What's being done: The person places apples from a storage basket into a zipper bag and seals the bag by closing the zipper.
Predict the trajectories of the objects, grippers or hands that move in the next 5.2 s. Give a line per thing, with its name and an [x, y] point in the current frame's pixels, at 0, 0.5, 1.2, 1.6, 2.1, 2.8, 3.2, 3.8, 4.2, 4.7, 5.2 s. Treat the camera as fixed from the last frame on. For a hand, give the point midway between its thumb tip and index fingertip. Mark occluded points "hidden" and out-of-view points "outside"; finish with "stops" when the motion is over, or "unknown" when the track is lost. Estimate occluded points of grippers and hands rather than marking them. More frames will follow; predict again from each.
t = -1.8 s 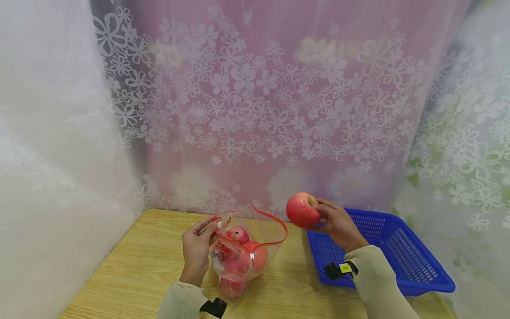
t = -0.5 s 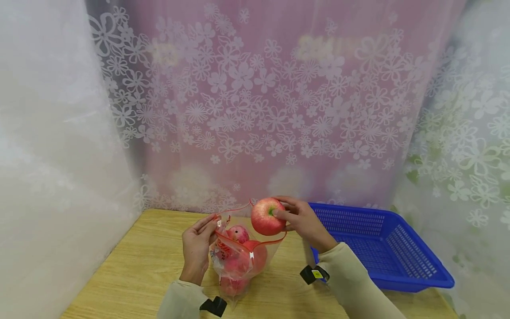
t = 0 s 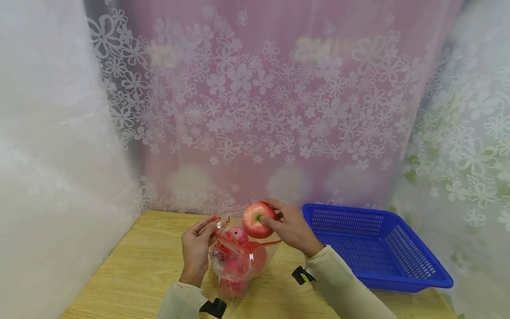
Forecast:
left hand: [219, 218] [219, 217] [218, 217] [219, 216] [218, 217] [218, 217] [219, 217] [218, 217] [218, 218] [220, 217] [231, 199]
right hand: [265, 210] [260, 211] [262, 215] [264, 215] [267, 217] [268, 227] [265, 241] [258, 270] [251, 270] [253, 269] [256, 273]

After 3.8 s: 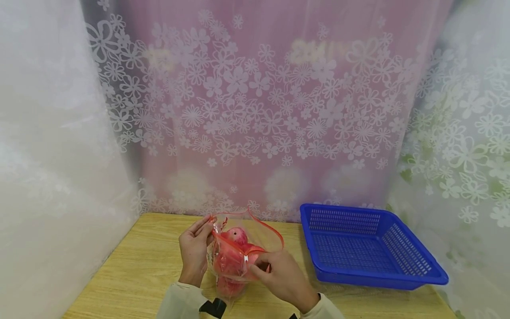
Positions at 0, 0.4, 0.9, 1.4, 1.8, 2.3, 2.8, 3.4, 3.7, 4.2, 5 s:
clear printed zipper bag with red zip: [238, 255] [238, 255] [235, 255] [237, 253] [237, 253] [238, 251] [241, 252] [247, 249] [250, 240] stops
left hand: [215, 217] [216, 218] [217, 217] [228, 199] [246, 194] [256, 209] [243, 204] [222, 204] [216, 204] [214, 210] [236, 197]
right hand: [255, 269] [248, 269] [251, 268] [254, 271] [255, 272] [256, 272] [268, 260] [293, 222] [297, 207] [293, 204] [293, 210]

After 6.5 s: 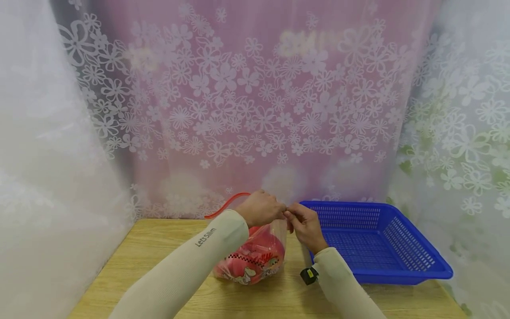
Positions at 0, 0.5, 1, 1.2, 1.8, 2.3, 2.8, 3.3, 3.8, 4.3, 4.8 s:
clear printed zipper bag with red zip: [253, 250] [252, 248] [250, 247] [252, 247] [258, 246] [258, 246] [257, 248] [253, 284] [252, 282] [249, 275] [252, 274]
left hand: [287, 217] [276, 221] [265, 221] [260, 221] [230, 220] [218, 222] [218, 221] [207, 251] [209, 245] [215, 236] [220, 238]
right hand: [289, 214] [293, 212] [296, 210] [299, 210] [308, 211] [310, 212] [309, 216] [313, 241] [301, 237] [291, 226] [288, 226]

